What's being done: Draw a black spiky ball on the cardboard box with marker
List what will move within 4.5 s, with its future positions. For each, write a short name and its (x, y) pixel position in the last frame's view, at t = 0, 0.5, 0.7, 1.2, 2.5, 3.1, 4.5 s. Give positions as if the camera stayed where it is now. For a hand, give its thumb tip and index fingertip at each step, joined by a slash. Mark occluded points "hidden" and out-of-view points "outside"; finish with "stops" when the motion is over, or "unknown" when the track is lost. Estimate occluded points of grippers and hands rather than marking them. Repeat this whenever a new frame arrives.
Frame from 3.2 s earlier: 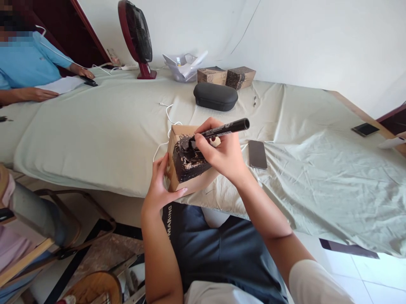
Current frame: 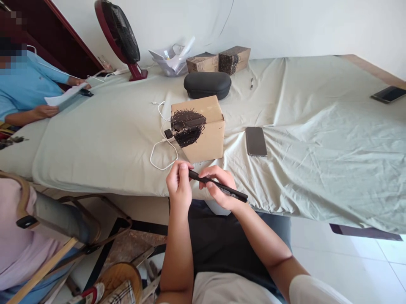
black marker: (222, 187) (218, 194) (215, 194) (214, 201) (217, 195) (250, 159) (225, 128)
black marker cap: (193, 175) (194, 176) (190, 173) (185, 174) (192, 173) (223, 157) hidden
left hand: (185, 162)/(191, 171) (187, 162)/(193, 170) (183, 161)/(189, 168) (180, 160)/(188, 165) (190, 160)/(199, 158) (207, 167)/(201, 144) (201, 148)/(196, 138)
right hand: (203, 183)/(199, 180) (202, 189)/(201, 182) (204, 191)/(205, 187) (199, 197)/(197, 194) (202, 190)/(199, 183) (240, 162)/(239, 158) unknown

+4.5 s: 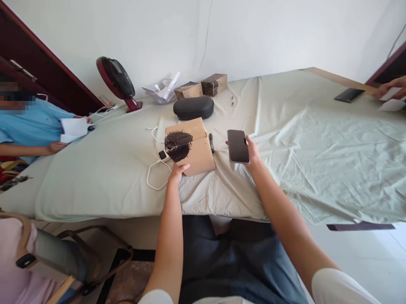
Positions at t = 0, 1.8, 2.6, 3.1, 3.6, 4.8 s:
dark smartphone: hidden (186, 163) (192, 166) (239, 139) (236, 144) (236, 145)

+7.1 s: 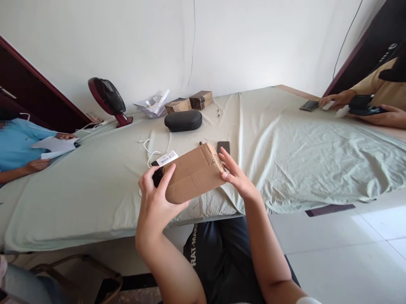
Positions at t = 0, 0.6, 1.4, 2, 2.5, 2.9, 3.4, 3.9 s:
cardboard box with black drawing: (190, 173) (180, 166) (177, 174) (183, 158) (186, 159) (187, 165) (172, 172) (173, 181)
left hand: (186, 197)/(175, 165) (144, 178)/(137, 167) (160, 191)/(146, 183) (166, 181)/(151, 169) (178, 184)/(153, 162) (161, 196)/(149, 167) (169, 196)/(139, 173) (168, 195)/(129, 174)
right hand: (220, 174)/(222, 148) (209, 208)/(225, 146) (213, 197)/(204, 161) (214, 188)/(217, 148) (217, 187)/(217, 149) (212, 191)/(218, 151) (199, 194)/(204, 153) (205, 199)/(198, 166)

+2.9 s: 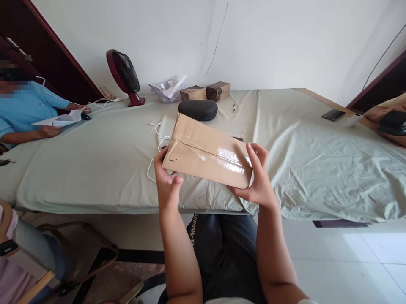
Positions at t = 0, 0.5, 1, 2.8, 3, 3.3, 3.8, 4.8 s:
cardboard box with black drawing: (208, 153) (191, 158) (188, 167) (179, 160) (175, 161) (177, 159) (184, 158) (181, 150)
black marker: hidden hidden hidden hidden (228, 152) (217, 126) (225, 119) (202, 148)
left hand: (180, 180)/(168, 149) (188, 181)/(160, 153) (184, 180)/(146, 153) (189, 179)/(176, 172) (188, 178)/(174, 173) (184, 178)/(174, 170) (190, 170)/(161, 157) (201, 167)/(166, 152)
right hand: (227, 184)/(246, 143) (211, 185)/(228, 143) (217, 191)/(212, 157) unknown

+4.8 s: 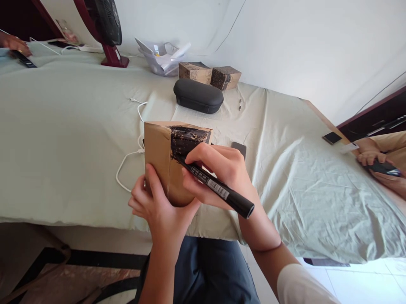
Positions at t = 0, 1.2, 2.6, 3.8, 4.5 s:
cardboard box with black drawing: (173, 160) (165, 169) hidden (180, 144) (189, 142)
black marker: (216, 186) (223, 173) (278, 128) (270, 128) (228, 182)
black marker cap: (216, 144) (216, 144) (216, 144) (263, 116) (132, 206)
left hand: (197, 188)/(149, 162) (181, 189)/(128, 166) unknown
right hand: (191, 168)/(193, 173) (195, 171)/(199, 170) (256, 106)/(249, 113) (248, 121)/(256, 112) (200, 187)/(184, 177)

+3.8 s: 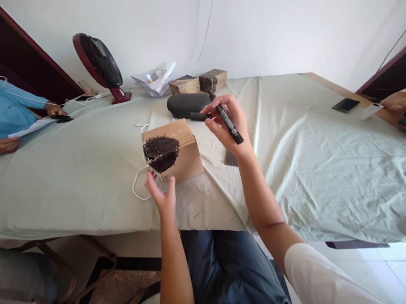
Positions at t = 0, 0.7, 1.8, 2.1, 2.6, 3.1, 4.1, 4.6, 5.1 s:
cardboard box with black drawing: (173, 152) (172, 149) (172, 149) (172, 149) (172, 149) (178, 151) (194, 156) (190, 162) (200, 159)
black marker: (227, 121) (181, 171) (165, 171) (161, 173) (233, 105) (212, 142) hidden hidden hidden
black marker cap: (199, 117) (134, 195) (159, 196) (178, 179) (220, 143) (206, 139) hidden hidden hidden
left hand: (171, 177)/(153, 169) (120, 207)/(129, 202) (148, 200)/(164, 210) (153, 200)/(166, 212) (150, 185)/(148, 182) (170, 158)/(164, 119) (184, 182)/(156, 153) unknown
right hand: (206, 120)/(211, 112) (155, 178)/(151, 174) (137, 197)/(158, 200) (144, 195)/(163, 199) (207, 107)/(213, 135) (210, 148)/(208, 144) (216, 171)/(215, 138) (224, 164)/(212, 142) (230, 158)/(224, 136)

